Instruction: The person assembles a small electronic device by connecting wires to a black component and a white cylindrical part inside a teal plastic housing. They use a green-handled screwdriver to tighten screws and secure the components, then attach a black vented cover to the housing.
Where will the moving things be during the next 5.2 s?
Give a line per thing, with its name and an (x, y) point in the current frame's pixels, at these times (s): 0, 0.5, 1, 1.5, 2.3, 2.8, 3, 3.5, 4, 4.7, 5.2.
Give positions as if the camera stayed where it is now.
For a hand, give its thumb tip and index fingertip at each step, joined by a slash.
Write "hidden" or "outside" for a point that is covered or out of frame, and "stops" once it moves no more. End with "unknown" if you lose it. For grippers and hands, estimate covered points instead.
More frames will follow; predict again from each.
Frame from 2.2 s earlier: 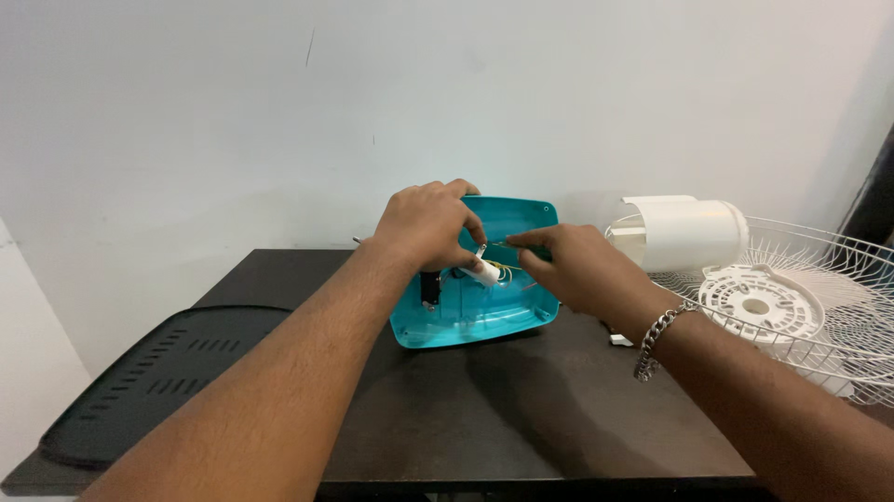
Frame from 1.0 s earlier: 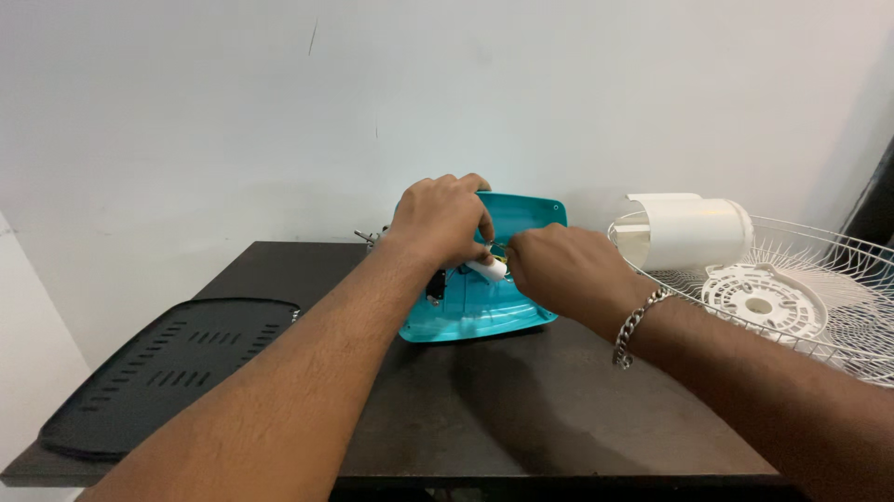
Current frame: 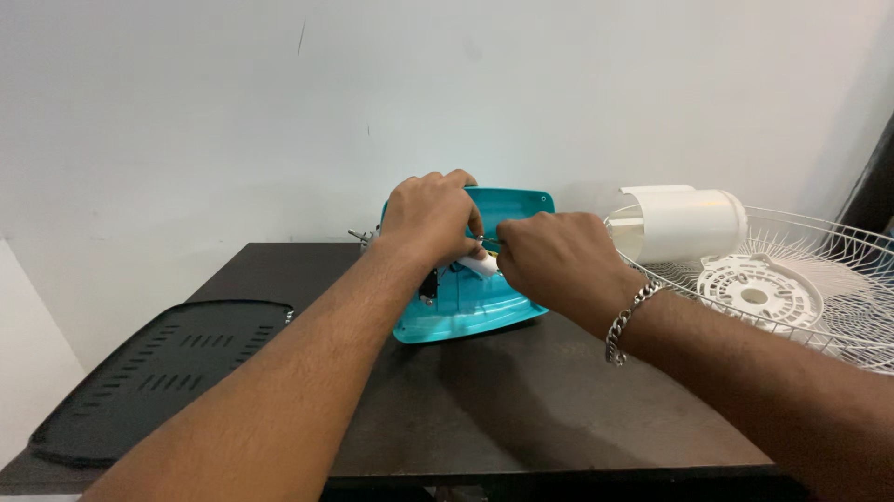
green-handled screwdriver: (494, 241) (517, 248) (509, 244) (490, 240) (519, 244) (538, 233) (530, 239) (514, 241) (513, 237) (502, 239) (486, 233)
right hand: (509, 247)/(529, 263) (513, 240)/(506, 266) (506, 249)/(511, 260) (503, 248)/(504, 257) (522, 243)/(512, 259) (528, 239)/(518, 230) (511, 244)/(509, 229) (504, 255)/(506, 244) (502, 249)/(506, 244) (501, 248)/(504, 250) (490, 226)/(493, 233)

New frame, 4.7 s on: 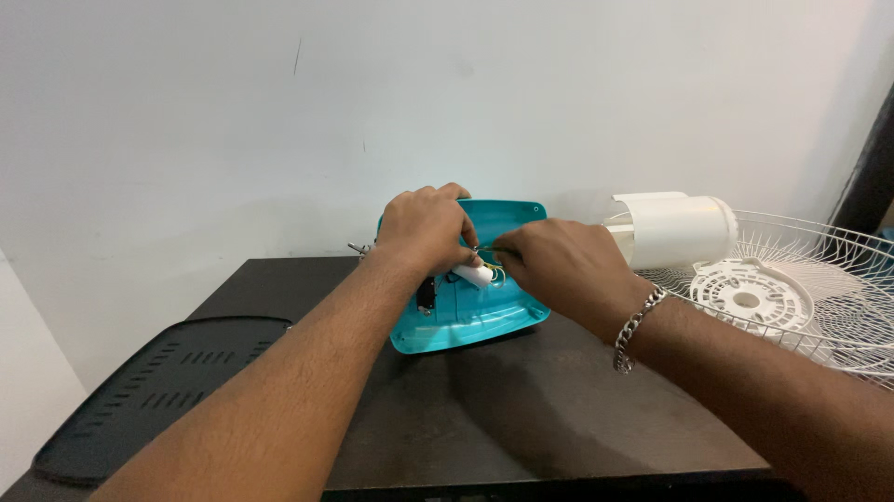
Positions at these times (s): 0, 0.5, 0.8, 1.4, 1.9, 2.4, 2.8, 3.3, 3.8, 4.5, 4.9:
green-handled screwdriver: (500, 251) (484, 244) (502, 246) (494, 248) (494, 248) (496, 246) (487, 251) (496, 249) (514, 257) (579, 272) (547, 254)
right hand: (498, 260)/(502, 261) (487, 238)/(491, 245) (493, 243)/(497, 248) (501, 255)/(519, 255) (494, 247)/(500, 264) (499, 258)/(538, 266) (496, 255)/(529, 274) (500, 241)/(506, 266) (513, 247)/(502, 266) (568, 247)/(546, 265) (542, 263)/(539, 244)

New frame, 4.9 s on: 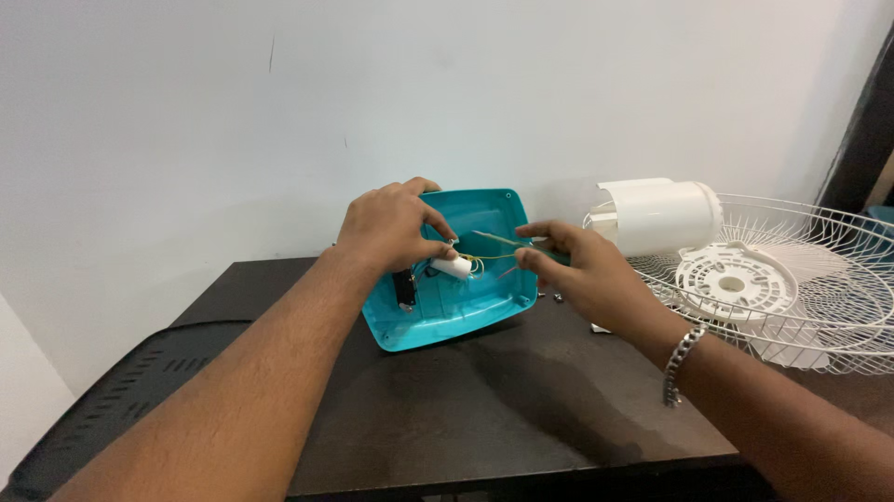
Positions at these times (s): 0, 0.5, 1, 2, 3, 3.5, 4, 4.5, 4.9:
green-handled screwdriver: (528, 247) (502, 221) (492, 228) hidden hidden hidden hidden hidden (481, 250)
right hand: (522, 257)/(520, 237) (490, 229)/(494, 219) (475, 236)/(495, 229) (459, 257)/(437, 236) (477, 257)/(458, 223) (479, 255)/(462, 233) (474, 271)/(434, 260) (464, 260)/(457, 245) (477, 268)/(489, 250)

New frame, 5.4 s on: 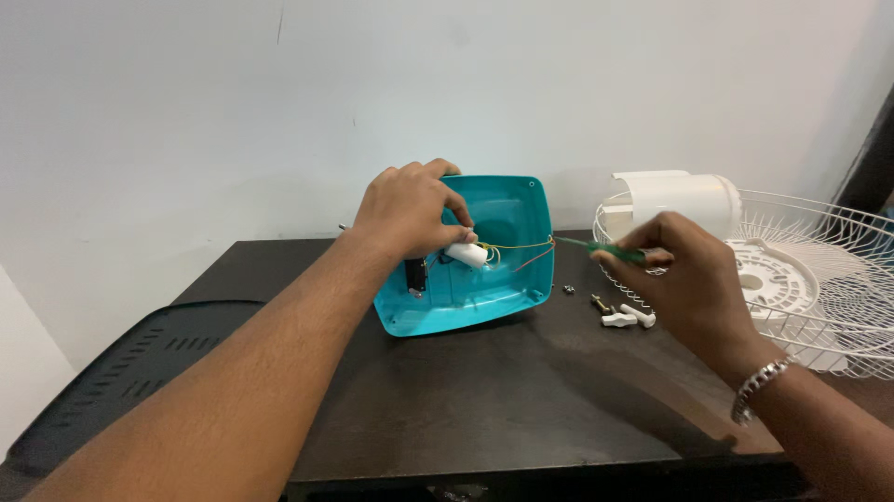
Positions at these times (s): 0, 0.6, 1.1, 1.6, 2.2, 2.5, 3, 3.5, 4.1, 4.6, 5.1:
green-handled screwdriver: (606, 251) (605, 345) (609, 348) (615, 355) (623, 363) stops
black vented cover: (137, 374) (137, 374) (137, 374) (167, 382) (208, 401) (233, 417) (231, 396) stops
bunch of small silver screws: hidden hidden (256, 337) (256, 337) (256, 337) (256, 337) (307, 343) (341, 347) (340, 341) (411, 305) (551, 353)
left hand: (473, 248)/(462, 231) (461, 250)/(448, 234) (286, 210)/(271, 190) (195, 339)/(154, 322) (262, 391)/(259, 343) (321, 374)/(314, 337) (347, 355)/(352, 345) (336, 354)/(345, 343) (338, 353)/(341, 343) (414, 308)/(417, 308) (542, 354)/(547, 335)
right hand: (606, 263)/(630, 253) (611, 366)/(624, 352) (588, 352)/(603, 342) (499, 339)/(521, 330) (457, 375)/(478, 366) (442, 380)/(457, 372) (443, 393)/(462, 388) (439, 403)/(461, 395) (439, 403)/(461, 399) (512, 289)/(469, 317) (545, 330)/(523, 321)

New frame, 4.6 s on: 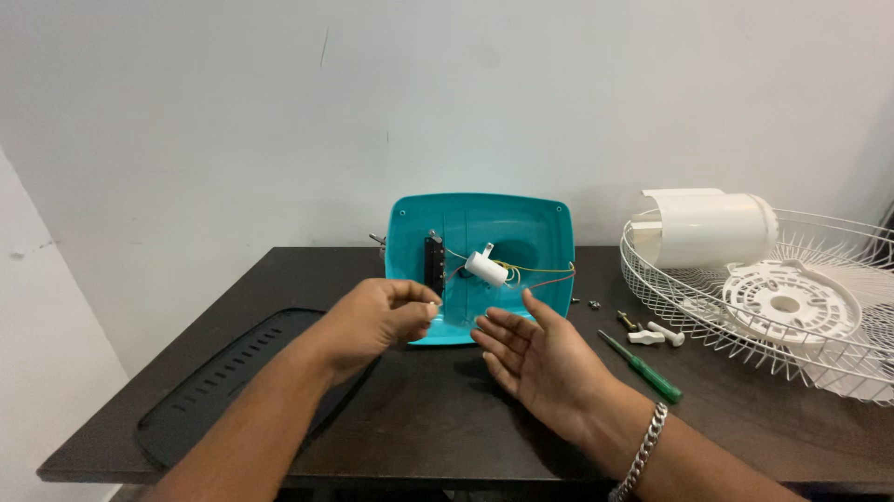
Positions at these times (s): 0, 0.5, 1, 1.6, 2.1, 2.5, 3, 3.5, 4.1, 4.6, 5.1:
green-handled screwdriver: (643, 368) (643, 368) (643, 368) (623, 383) (603, 380) (601, 376) (597, 367) stops
black vented cover: (251, 388) (251, 388) (251, 388) (251, 388) (251, 388) (251, 388) (251, 388) (272, 387) (272, 380) (238, 267) (477, 235)
bunch of small silver screws: (434, 307) (569, 357) hidden hidden hidden hidden (603, 326) stops
left hand: (434, 311)/(437, 312) (559, 360)/(565, 341) (597, 385)/(600, 352) (618, 398)/(630, 385) (605, 396)/(618, 382) (597, 389)/(620, 373) (453, 338)/(436, 325) (293, 358)/(239, 324) (270, 327)/(224, 325) (182, 210)/(182, 213) (471, 293)/(496, 281)
right hand: (531, 295)/(488, 322) (563, 337)/(541, 327) (614, 262)/(629, 291) (584, 312)/(590, 309) (601, 330)/(594, 323) (603, 328)/(596, 318) (586, 286)/(590, 292) (557, 278)/(575, 284) (553, 284)/(572, 286) (571, 278)/(576, 292) (639, 187)/(544, 241)

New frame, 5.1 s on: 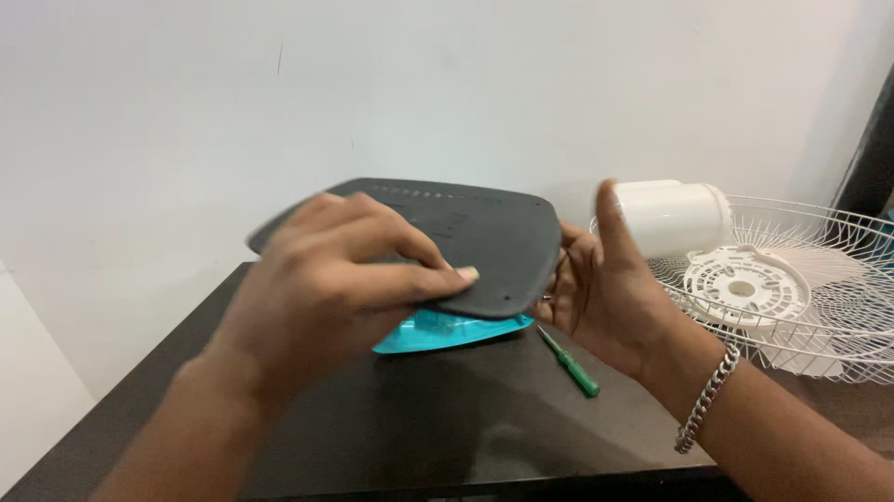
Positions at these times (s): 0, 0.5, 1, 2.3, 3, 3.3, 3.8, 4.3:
black vented cover: (426, 237) (465, 275) (455, 269) (510, 144) (451, 277) (461, 280) (446, 267) (445, 265)
left hand: (438, 292)/(462, 280) (357, 268)/(352, 250) (360, 280)/(351, 268) (455, 236)/(431, 207) (375, 228)/(353, 213) (375, 255)/(365, 223) (359, 252)/(343, 232) (360, 247)/(349, 228)
right hand: (602, 179)/(513, 236) (558, 256)/(543, 239) (536, 246)/(540, 218) (527, 250)/(532, 242) (549, 255)/(547, 231) (551, 252)/(548, 231) (533, 232)/(534, 216) (532, 232)/(535, 219)

